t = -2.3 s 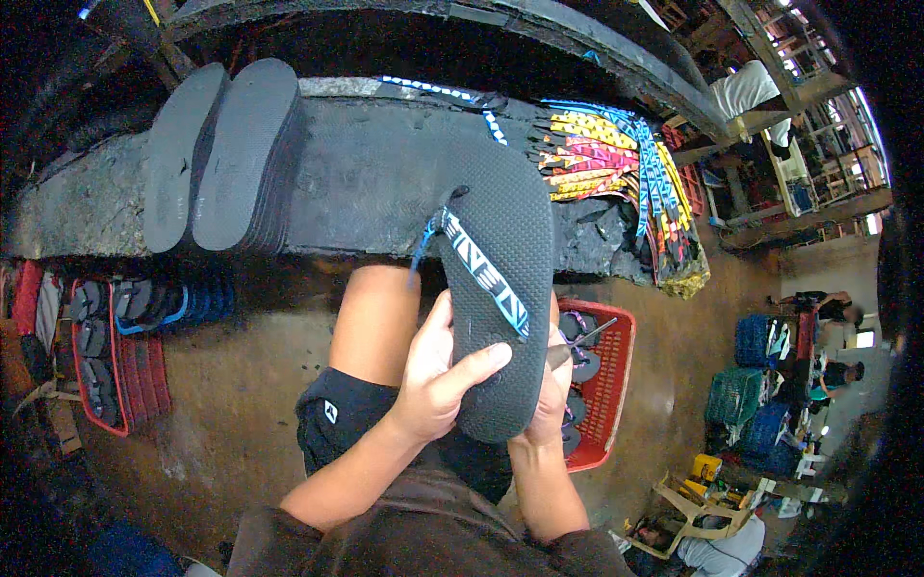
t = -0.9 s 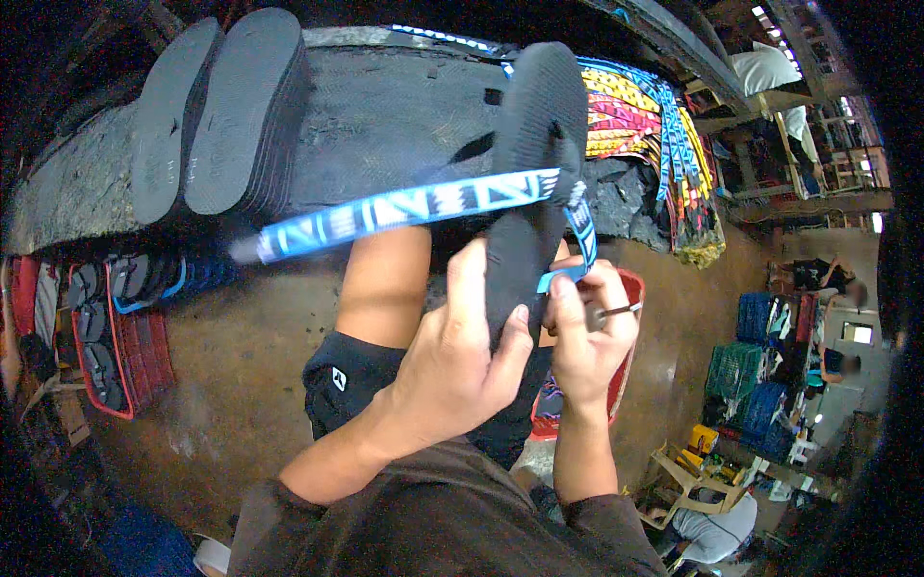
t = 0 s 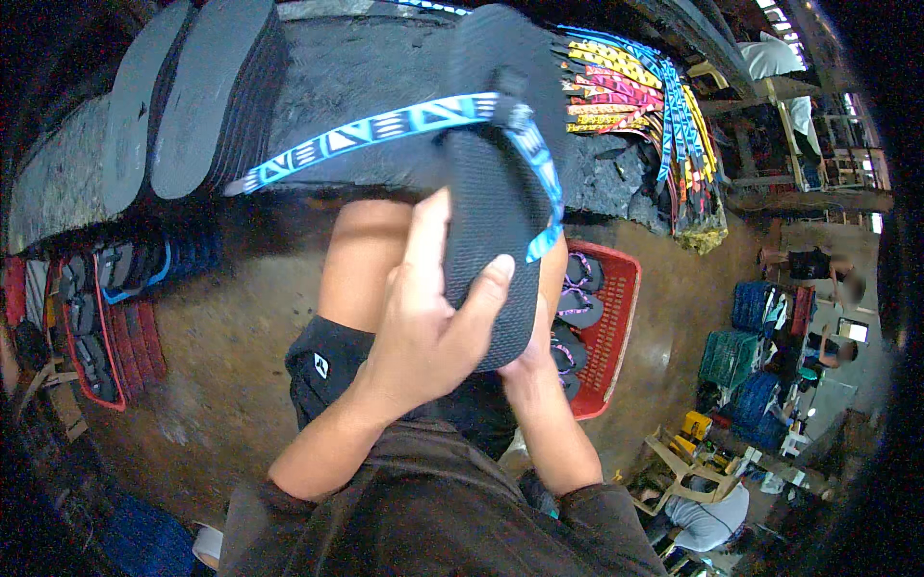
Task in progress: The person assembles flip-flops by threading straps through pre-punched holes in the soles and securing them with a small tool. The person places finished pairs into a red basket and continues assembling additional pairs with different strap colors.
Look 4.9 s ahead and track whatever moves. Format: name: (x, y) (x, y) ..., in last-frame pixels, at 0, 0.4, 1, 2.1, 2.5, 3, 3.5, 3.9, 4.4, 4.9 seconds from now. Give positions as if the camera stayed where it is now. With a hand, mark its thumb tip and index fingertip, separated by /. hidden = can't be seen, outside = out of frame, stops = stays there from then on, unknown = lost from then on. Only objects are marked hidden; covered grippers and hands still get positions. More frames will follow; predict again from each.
black flip-flop with blue patterned strap: (501, 195) (553, 209) (486, 167) (436, 158) (453, 136) (380, 203) (349, 216) (371, 217) (608, 298) (612, 303)
small metal threading tool: (617, 295) (620, 293) hidden (446, 230) (461, 258) (494, 318) (424, 357) (545, 488) hidden hidden
left hand: (491, 270)/(462, 195) (441, 211)/(422, 154) (446, 221)/(457, 213) (431, 209)/(431, 210) (441, 192)/(444, 205) (335, 248)/(407, 230) (330, 291)/(401, 274) (328, 276)/(417, 260) (475, 316)/(493, 287) (496, 310)/(526, 291)
right hand: (520, 252)/(495, 229) (552, 269)/(562, 257) (512, 217)/(532, 195) (451, 265)/(465, 248) (414, 252)/(418, 242) (513, 353)/(520, 321) (463, 378)/(492, 359) (511, 436)/(557, 435) (541, 368)/(563, 306) (560, 321)/(547, 271)

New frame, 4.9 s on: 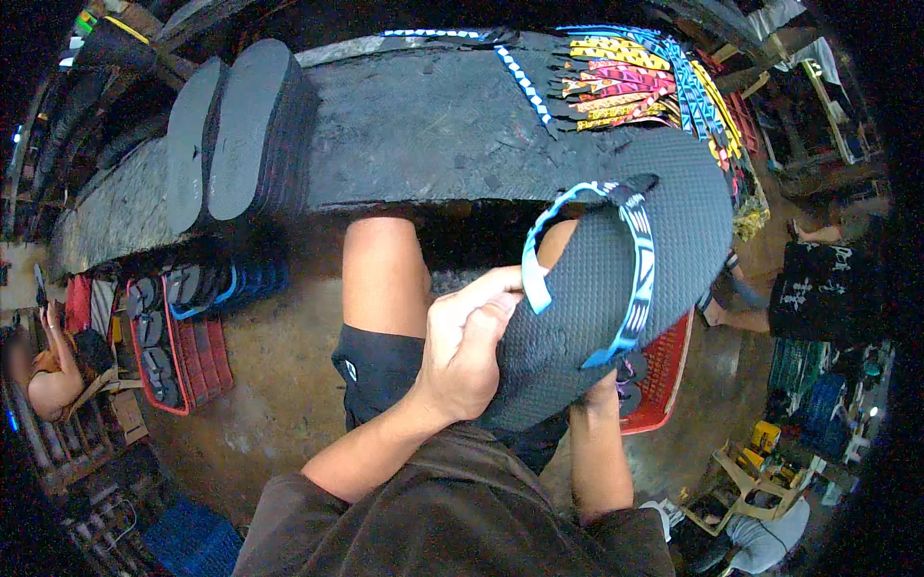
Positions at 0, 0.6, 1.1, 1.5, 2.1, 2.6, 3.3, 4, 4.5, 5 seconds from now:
black flip-flop with blue patterned strap: (606, 281) (570, 257) (654, 220) (669, 375) (608, 394) (610, 396) stops
black rubber sole: (192, 144) (192, 144) (192, 144) (192, 144) (192, 144) (192, 144) (192, 144) (192, 144) (197, 128) (530, 373)
blue patterned strap: hidden hidden hidden hidden hidden hidden (656, 35) (654, 43) (771, 60) outside
left hand: (502, 300)/(538, 284) (484, 274)/(506, 279) (586, 262)/(566, 231) (619, 381)/(633, 342) (600, 319)/(611, 305) (458, 287)/(465, 266) (131, 231)/(134, 216) (165, 178)/(162, 167) (213, 107)/(179, 102) (487, 367)/(496, 296)
right hand: (581, 314)/(568, 266) (527, 309)/(519, 289) (594, 303)/(594, 286) (634, 382)/(624, 379) (590, 398)/(581, 399) (687, 185)/(694, 177) (672, 42)/(682, 39) (678, 48)/(685, 35) (785, 82)/(783, 59) outside

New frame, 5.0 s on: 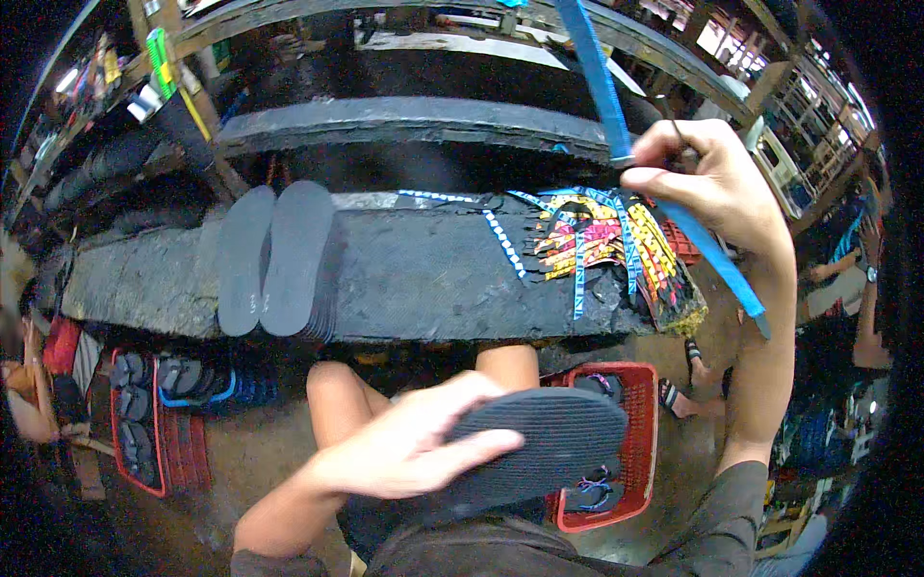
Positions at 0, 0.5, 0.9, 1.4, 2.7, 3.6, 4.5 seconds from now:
small metal threading tool: (673, 127) (459, 448) (476, 377) (460, 367) (550, 368) (446, 354) (475, 421)
black rubber sole: (523, 447) (460, 408) (440, 427) (437, 442) (454, 383) (441, 387) (444, 435)
blue patterned strap: (635, 170) (423, 408) (437, 430) (436, 434) (474, 444) (445, 399) (463, 381)
left hand: (499, 437)/(501, 396) (434, 370)/(448, 338) (441, 400)/(418, 346) (443, 405)/(406, 347) (472, 401)/(469, 366) (441, 356)/(438, 345) (444, 459)/(452, 438)
right hand: (643, 183)/(646, 171) (471, 417)/(455, 392) (436, 397)/(442, 372) (422, 385)/(425, 361) (482, 385)/(485, 370) (467, 378)/(461, 352) (521, 438)/(518, 420)

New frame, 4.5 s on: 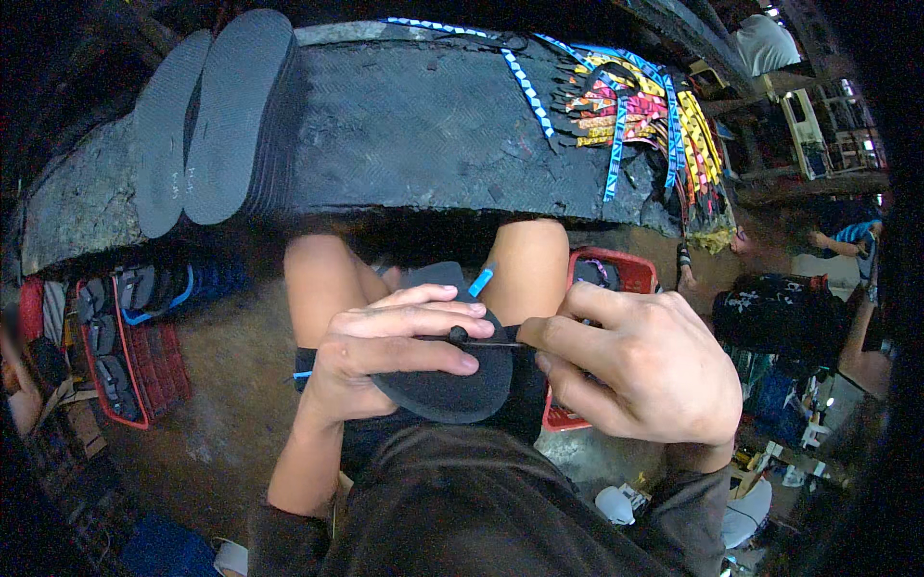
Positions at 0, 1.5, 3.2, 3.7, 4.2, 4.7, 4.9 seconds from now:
small metal threading tool: (498, 345) (505, 377) (511, 335) (554, 228) (509, 255) (504, 230) (510, 226)
black rubber sole: (448, 353) (444, 378) (441, 275) (432, 205) (418, 179) (417, 182) (415, 188)
blue patterned strap: (481, 281) (487, 434) (446, 258) (441, 139) (433, 111) (434, 111) (436, 122)
left hand: (453, 398)/(464, 368) (419, 359)/(437, 347) (449, 346)/(428, 302) (435, 250)/(423, 206) (430, 248)/(397, 190) (426, 218)/(403, 182) (423, 216)/(405, 191)
right hand: (563, 377)/(559, 349) (474, 405)/(493, 389) (481, 382)/(491, 371) (487, 247)/(492, 223) (472, 245)/(473, 216) (461, 221)/(474, 213) (464, 211)/(477, 223)

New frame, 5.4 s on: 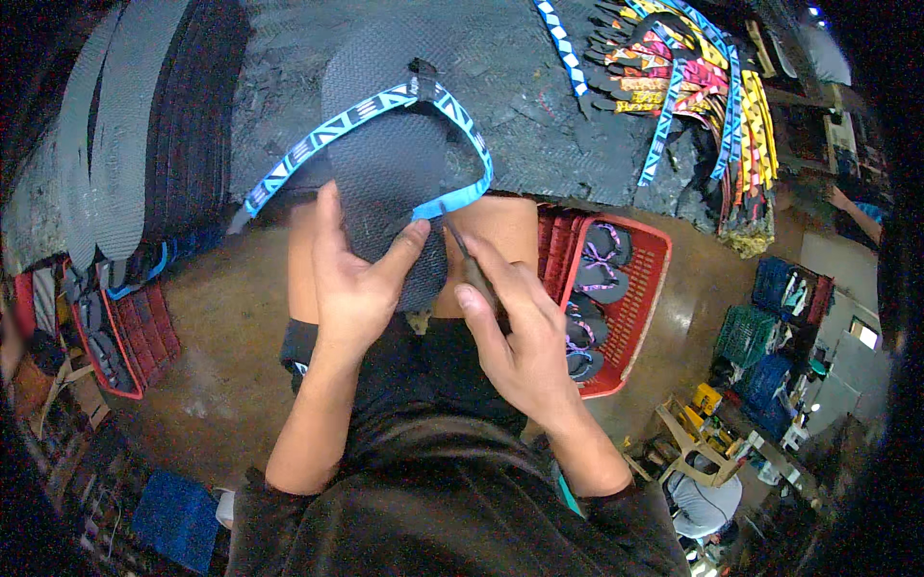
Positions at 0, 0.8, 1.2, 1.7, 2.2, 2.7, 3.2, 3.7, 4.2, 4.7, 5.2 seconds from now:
small metal threading tool: (471, 264) (506, 280) (651, 317) (486, 344) hidden hidden hidden hidden (601, 394) hidden hidden
black rubber sole: (390, 166) (422, 146) (478, 266) (441, 274) (433, 262) (442, 255) (499, 275) (534, 279) (579, 278) (513, 217) (508, 213)
blue patterned strap: (422, 91) (462, 87) (525, 110) (433, 114) (356, 118) (468, 102) (510, 149) (539, 194) (657, 193) (559, 120) (566, 139)
left hand: (423, 224)/(382, 178) (408, 239)/(374, 175) (468, 347)/(461, 256) (400, 307)/(467, 256) (435, 340)/(422, 260) (442, 334)/(408, 265) (486, 340)/(475, 283) (510, 337)/(524, 295) (531, 378)/(523, 297) (497, 295)/(498, 255) (462, 260)/(449, 231)
right hand: (471, 298)/(482, 236) (528, 319)/(536, 307) (582, 304)/(570, 281) (504, 374)/(495, 355) (518, 369)/(497, 365) (527, 355)/(525, 346) (571, 375)/(576, 354) (570, 394)/(584, 383) (564, 376)/(597, 367) (542, 242)/(536, 248) (536, 240)/(528, 247)

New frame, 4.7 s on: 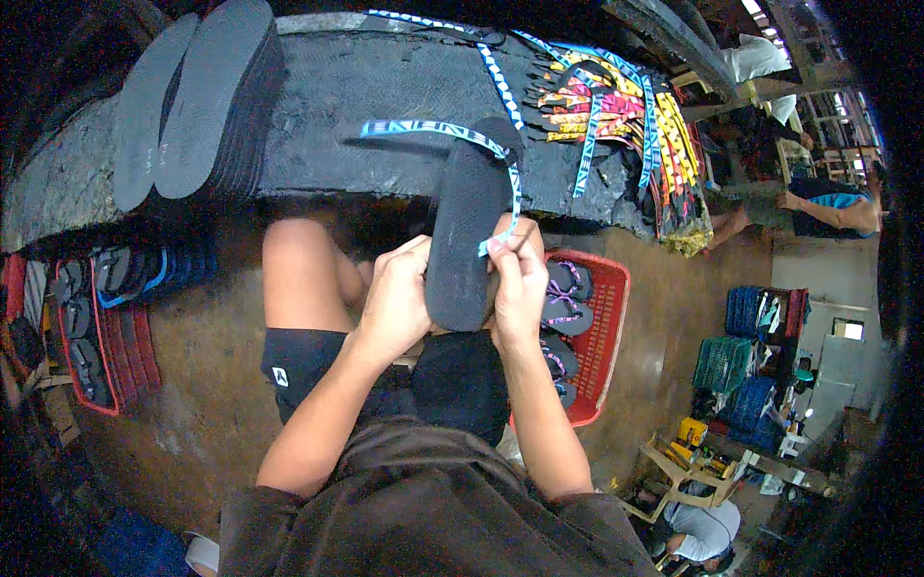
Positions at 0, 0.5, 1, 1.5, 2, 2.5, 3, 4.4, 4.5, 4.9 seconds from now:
small metal threading tool: hidden hidden hidden hidden (556, 257) (493, 255) (437, 254) (514, 272) hidden hidden
black rubber sole: (471, 224) (467, 224) (515, 227) (459, 203) (492, 197) (462, 163) (418, 170) (490, 209) (550, 223) (563, 236)
blue patterned strap: (502, 149) (509, 164) (567, 147) (498, 104) (504, 153) (457, 119) (413, 126) (413, 212) (542, 139) (573, 128)
left hand: (461, 286)/(460, 253) (431, 257)/(421, 238) (497, 284)/(488, 261) (457, 256)/(453, 250) (416, 244)/(414, 248) (424, 224)/(414, 201) (399, 218)/(412, 219) (431, 260)/(469, 256) (428, 254)/(467, 250) (458, 261)/(485, 266)
right hand: (495, 244)/(491, 250) (491, 243)/(484, 250) (516, 280)/(470, 250) (507, 255)/(491, 242) (495, 249)/(505, 245) (473, 204)/(490, 196) (444, 291)/(450, 252) (473, 296)/(476, 288) (490, 287)/(481, 270) (483, 312)/(489, 277)

